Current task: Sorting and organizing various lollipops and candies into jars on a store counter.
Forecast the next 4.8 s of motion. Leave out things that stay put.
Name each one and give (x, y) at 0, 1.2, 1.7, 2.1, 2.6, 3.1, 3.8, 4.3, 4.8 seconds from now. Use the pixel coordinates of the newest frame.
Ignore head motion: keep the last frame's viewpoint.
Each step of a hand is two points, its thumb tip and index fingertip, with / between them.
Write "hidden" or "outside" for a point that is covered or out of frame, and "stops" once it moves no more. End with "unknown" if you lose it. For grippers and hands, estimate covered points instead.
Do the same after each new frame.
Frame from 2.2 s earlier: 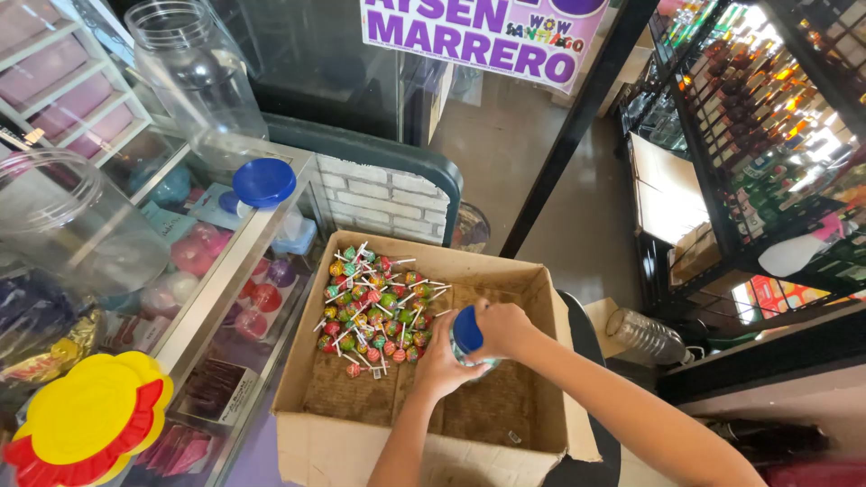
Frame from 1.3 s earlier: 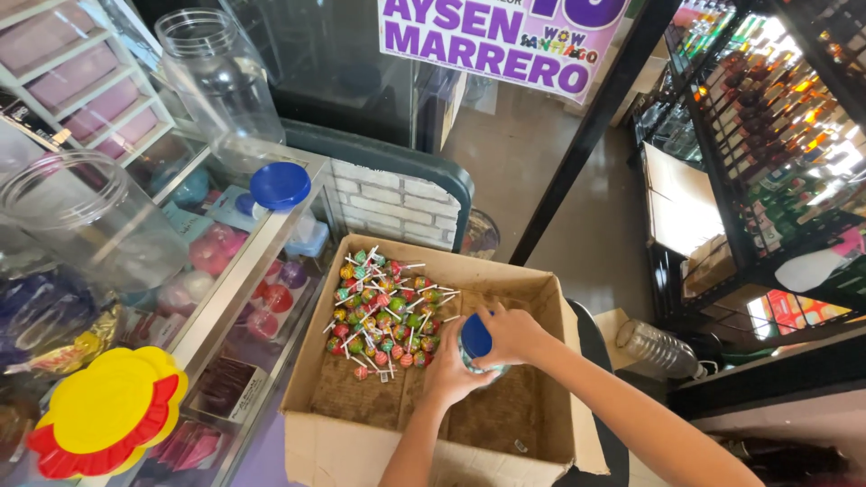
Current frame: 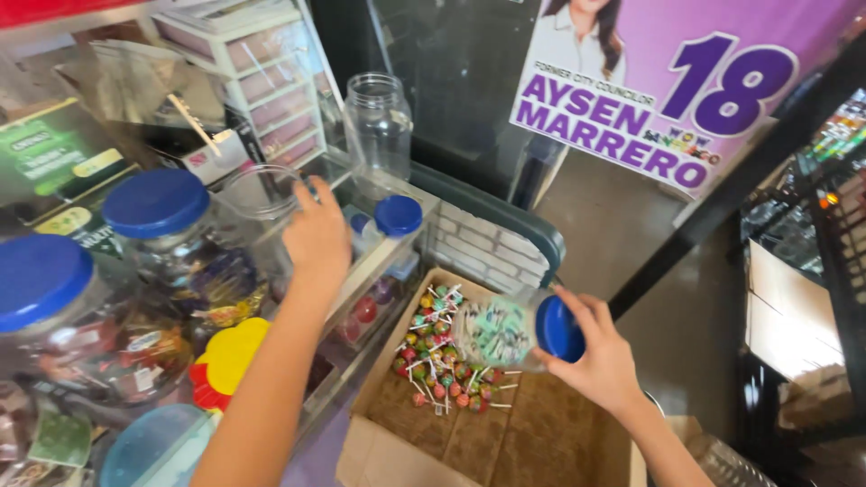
blue-lidded jar of mint-green candies: (514, 333) (276, 176) (270, 203) stops
empty wide-mouth clear plastic jar: (268, 223) (335, 62) (338, 143) (331, 170) (325, 188) stops
left hand: (335, 224)/(309, 179) (346, 79)/(341, 54) (357, 151)/(359, 143) (350, 171)/(347, 158) (458, 309)/(454, 303) (476, 418)/(468, 389) (503, 415)/(485, 378) (490, 422)/(494, 372) (482, 417)/(501, 379)
right hand: (537, 353)/(560, 290) (303, 202)/(295, 165) (402, 251)/(405, 230) (444, 267)/(442, 256) (488, 368)/(497, 347) (530, 408)/(524, 406) (492, 364)/(505, 329) (485, 358)/(499, 341) (531, 421)/(552, 403)

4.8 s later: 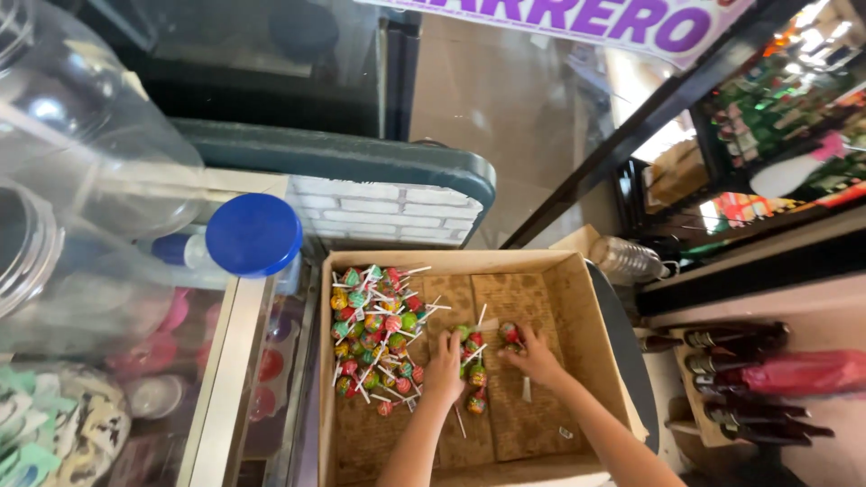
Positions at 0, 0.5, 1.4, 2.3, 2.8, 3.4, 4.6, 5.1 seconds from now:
green-wrapped lollipop: hidden hidden hidden hidden hidden hidden (434, 352) (456, 366)
left hand: (457, 379)/(460, 331) (475, 338)/(491, 320) (538, 305)/(522, 294) (401, 362)/(403, 350) (424, 415)/(426, 386) (387, 435)/(398, 413) (399, 418)/(399, 415) (374, 373)/(372, 364)
right hand: (502, 353)/(513, 323) (519, 362)/(508, 323) (489, 416)/(483, 399) (484, 396)/(475, 370) (430, 384)/(415, 355) (427, 388)/(415, 361) (438, 369)/(438, 350) (455, 379)/(451, 361)

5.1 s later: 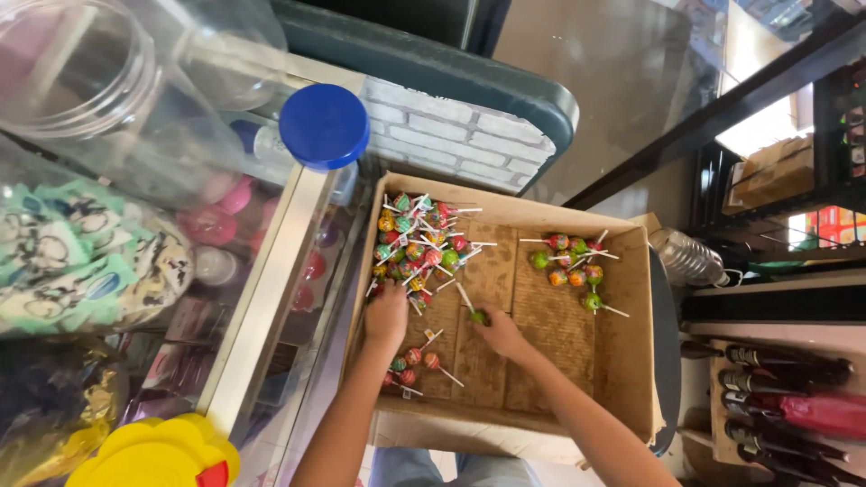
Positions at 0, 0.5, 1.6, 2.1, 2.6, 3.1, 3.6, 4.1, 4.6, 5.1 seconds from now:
green-wrapped lollipop: (478, 315) (503, 367) (511, 338) (558, 277) (548, 267) hidden hidden hidden hidden hidden
green and pink lollipop: (451, 258) (451, 258) (477, 262) hidden hidden hidden hidden hidden hidden hidden
bunch of red lollipops: hidden hidden hidden hidden hidden hidden (400, 288) (406, 314) (395, 310) (412, 331)
left hand: (398, 299)/(398, 289) (413, 375)/(413, 370) (489, 277)/(480, 259) (490, 292)/(489, 274) (420, 280)/(420, 265) (418, 288)/(415, 256) (415, 296)/(398, 278) (412, 323)/(401, 289) (409, 317)/(392, 304) (423, 323)/(421, 324)
right hand: (475, 326)/(475, 309) (501, 368)/(494, 360) (523, 319)/(508, 316) (551, 284)/(549, 278) (586, 293)/(571, 288) (462, 278)/(454, 246) (472, 279)/(467, 251) (439, 305)/(430, 259) (443, 303)/(435, 283) (501, 330)/(501, 334)

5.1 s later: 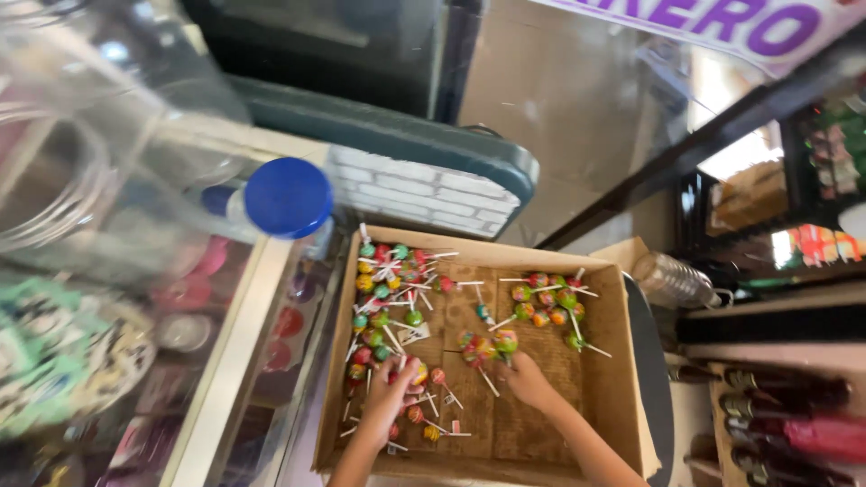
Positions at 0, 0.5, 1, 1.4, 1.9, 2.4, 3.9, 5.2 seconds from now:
teal-wrapped lollipop: (483, 313) (483, 313) (483, 313) (483, 313) (483, 313) (483, 313) (494, 334) (556, 436)
bunch of red lollipops: (402, 372) (494, 358) (510, 378) (513, 342) (540, 288) (538, 294) hidden hidden
bunch of green and orange lollipops: (498, 345) (542, 377) (577, 296) (578, 286) hidden hidden hidden hidden
orange and teal lollipop: hidden (552, 339) (552, 339) (552, 339) (552, 339) (545, 364) hidden hidden
red-wrapped lollipop: (444, 284) (444, 284) (444, 284) (444, 284) (444, 284) (444, 284) (444, 284) (478, 321)
left hand: (413, 363)/(412, 364) (508, 361)/(500, 357) (525, 392)/(518, 385) (519, 337)/(518, 341) (541, 301)/(524, 276) (498, 364)/(502, 340) (392, 351)/(395, 339) (489, 319)/(479, 320)
right hand: (493, 364)/(493, 367) (548, 397)/(549, 390) (573, 320)/(573, 322) (537, 349)/(540, 325) (571, 320)/(582, 292) (524, 383)/(521, 361) (499, 343)/(488, 321) (529, 325)/(537, 306)

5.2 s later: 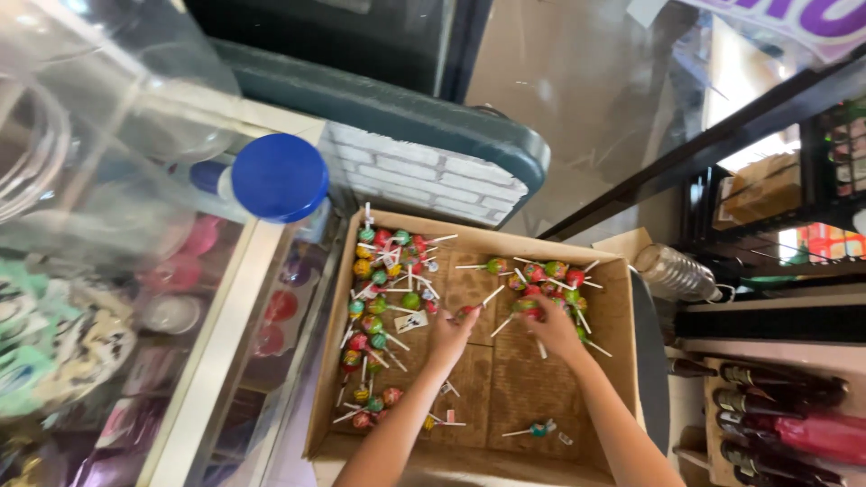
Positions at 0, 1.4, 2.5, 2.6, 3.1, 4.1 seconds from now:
green and orange lollipop: hidden hidden (346, 342) (366, 341) (482, 323) hidden
left hand: (478, 311)/(467, 311) (413, 316)/(412, 299) (349, 348)/(337, 328) (374, 348)/(358, 329) (493, 331)/(479, 316) (388, 338)/(388, 321)
right hand: (517, 319)/(527, 299) (458, 346)/(450, 339) (412, 344)/(407, 347) (443, 343)/(433, 351) (575, 309)/(570, 312) (499, 340)/(499, 324)

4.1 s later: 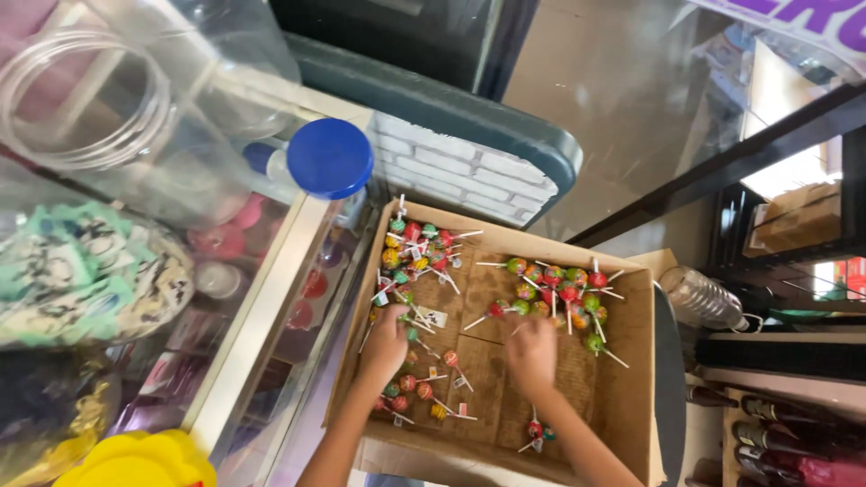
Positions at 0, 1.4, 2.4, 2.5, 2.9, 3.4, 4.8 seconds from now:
green-wrapped lollipop: hidden hidden hidden hidden (406, 313) (483, 360) (542, 406)
left hand: (403, 324)/(406, 308) (543, 425)/(521, 405) (410, 367)/(413, 342) (409, 375)/(421, 358) (402, 327)/(393, 306) (408, 331)/(395, 316) (441, 345)/(440, 336)
right hand: (512, 337)/(513, 321) (556, 397)/(551, 383) (412, 321)/(414, 277) (409, 318)/(414, 271) (412, 323)/(414, 313) (505, 360)/(494, 353) (461, 314)/(455, 300)

